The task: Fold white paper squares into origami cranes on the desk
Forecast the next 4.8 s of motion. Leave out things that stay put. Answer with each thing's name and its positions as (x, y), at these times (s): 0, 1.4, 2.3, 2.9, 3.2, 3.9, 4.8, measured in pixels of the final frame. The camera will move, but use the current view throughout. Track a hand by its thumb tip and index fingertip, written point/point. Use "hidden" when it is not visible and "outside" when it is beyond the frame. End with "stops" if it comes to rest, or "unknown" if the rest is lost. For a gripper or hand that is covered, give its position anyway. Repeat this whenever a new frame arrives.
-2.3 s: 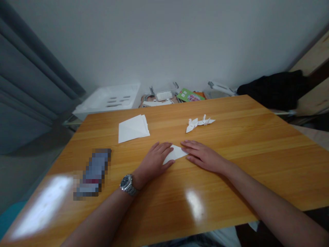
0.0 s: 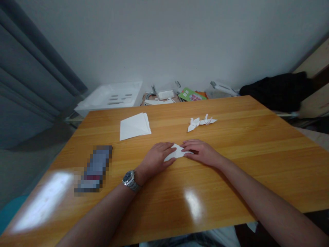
left hand: (174, 159)/(178, 149) (173, 158)/(177, 149) (173, 156)/(177, 149) (174, 156)/(176, 151) (176, 156)/(176, 152) (172, 150)/(172, 148) (172, 150)/(172, 149)
right hand: (186, 155)/(182, 153) (186, 155)/(181, 152) (185, 155)/(180, 151) (185, 151)/(182, 151) (185, 150)/(183, 151) (190, 145)/(186, 141) (182, 154)/(177, 149)

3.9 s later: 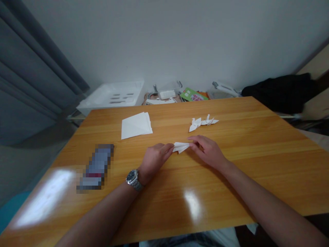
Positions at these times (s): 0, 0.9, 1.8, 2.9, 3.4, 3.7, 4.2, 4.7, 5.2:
partly folded white paper: (179, 147) (179, 145) (180, 149) (183, 154) (183, 153) (183, 153) (180, 157) stops
left hand: (173, 149)/(173, 148) (173, 150)/(173, 149) (177, 153)/(178, 152) (177, 160)/(183, 155) (176, 160)/(181, 157) (177, 160)/(179, 157) (176, 162)/(178, 159) stops
right hand: (191, 145)/(187, 141) (183, 154)/(178, 148) (186, 154)/(184, 154) (187, 157)/(186, 157) (187, 158)/(184, 157) (190, 157)/(189, 158) (189, 158)/(188, 161) (187, 158)/(185, 160) (186, 160)/(185, 161)

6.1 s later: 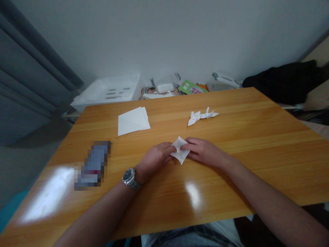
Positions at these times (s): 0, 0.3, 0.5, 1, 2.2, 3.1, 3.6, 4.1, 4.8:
partly folded white paper: (180, 150) (179, 147) (178, 145) (177, 144) (173, 144) (178, 147) (179, 150) stops
left hand: (175, 157)/(175, 156) (176, 156)/(175, 156) (175, 155)/(174, 155) (179, 153)/(176, 140) (172, 142)/(164, 139) (177, 148)/(171, 143) (178, 152)/(176, 147) stops
right hand: (185, 154)/(181, 153) (185, 151)/(183, 151) (184, 151)/(183, 151) (184, 150)/(182, 147) (180, 154)/(180, 145) (184, 142)/(184, 140) (184, 143)/(183, 143) stops

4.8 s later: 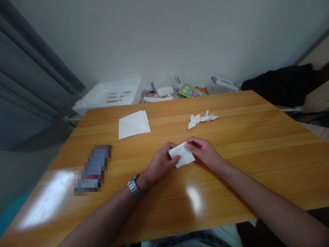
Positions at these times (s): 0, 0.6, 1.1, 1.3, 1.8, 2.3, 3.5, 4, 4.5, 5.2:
partly folded white paper: (182, 154) (183, 156) (183, 157) (181, 156) (181, 163) (180, 161) (187, 154) (186, 149) (186, 150) (176, 139)
left hand: (180, 156)/(178, 152) (181, 158)/(179, 152) (178, 150)/(177, 152) (177, 149)/(175, 151) (179, 150)/(177, 153) (175, 147)/(174, 150) (181, 161)/(184, 152) (182, 161)/(183, 150) (182, 162)/(183, 150) (178, 157)/(177, 148)
right hand: (185, 145)/(184, 146) (186, 145)/(185, 148) (184, 147)/(182, 149) (184, 147)/(183, 150) (181, 152)/(181, 155) (183, 151)/(182, 154) (185, 144)/(184, 145) (185, 150)/(179, 143) (192, 144)/(186, 137) (185, 154)/(177, 145)

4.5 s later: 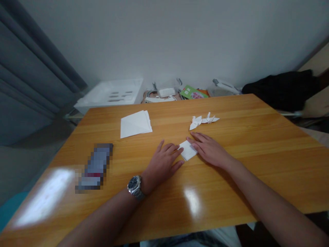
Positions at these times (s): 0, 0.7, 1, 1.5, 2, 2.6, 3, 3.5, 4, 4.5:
partly folded white paper: (188, 150) (178, 140) (178, 140) (178, 140) (178, 140) (181, 141) (181, 142) (181, 145) stops
left hand: (183, 162)/(184, 150) (179, 157)/(178, 149) (178, 158)/(178, 149) (176, 155)/(178, 150) (176, 157)/(179, 148) (175, 156)/(177, 147) (175, 157)/(178, 149) (176, 157)/(177, 146) (175, 155)/(175, 145) (179, 161)/(182, 149)
right hand: (194, 145)/(187, 138) (186, 155)/(179, 146) (185, 157)/(179, 147) (193, 152)/(185, 144) (195, 151)/(187, 143) (190, 161)/(184, 151) (188, 163)/(181, 153) (187, 159)/(179, 150) (189, 155)/(182, 147) (187, 154)/(182, 147)

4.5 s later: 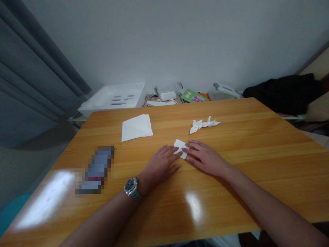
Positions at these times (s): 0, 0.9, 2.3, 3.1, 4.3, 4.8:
partly folded white paper: (181, 149) (180, 151) (179, 153) (180, 153) (186, 156) (186, 157)
left hand: (180, 166)/(183, 153) (179, 164)/(180, 156) (178, 161)/(181, 154) (180, 161)/(182, 155) (184, 171)/(188, 161) (184, 171)/(190, 162)
right hand: (188, 158)/(182, 151) (193, 154)/(186, 153) (189, 157)/(186, 157) (188, 154)/(187, 156) (189, 150)/(190, 151) (188, 150)/(191, 152)

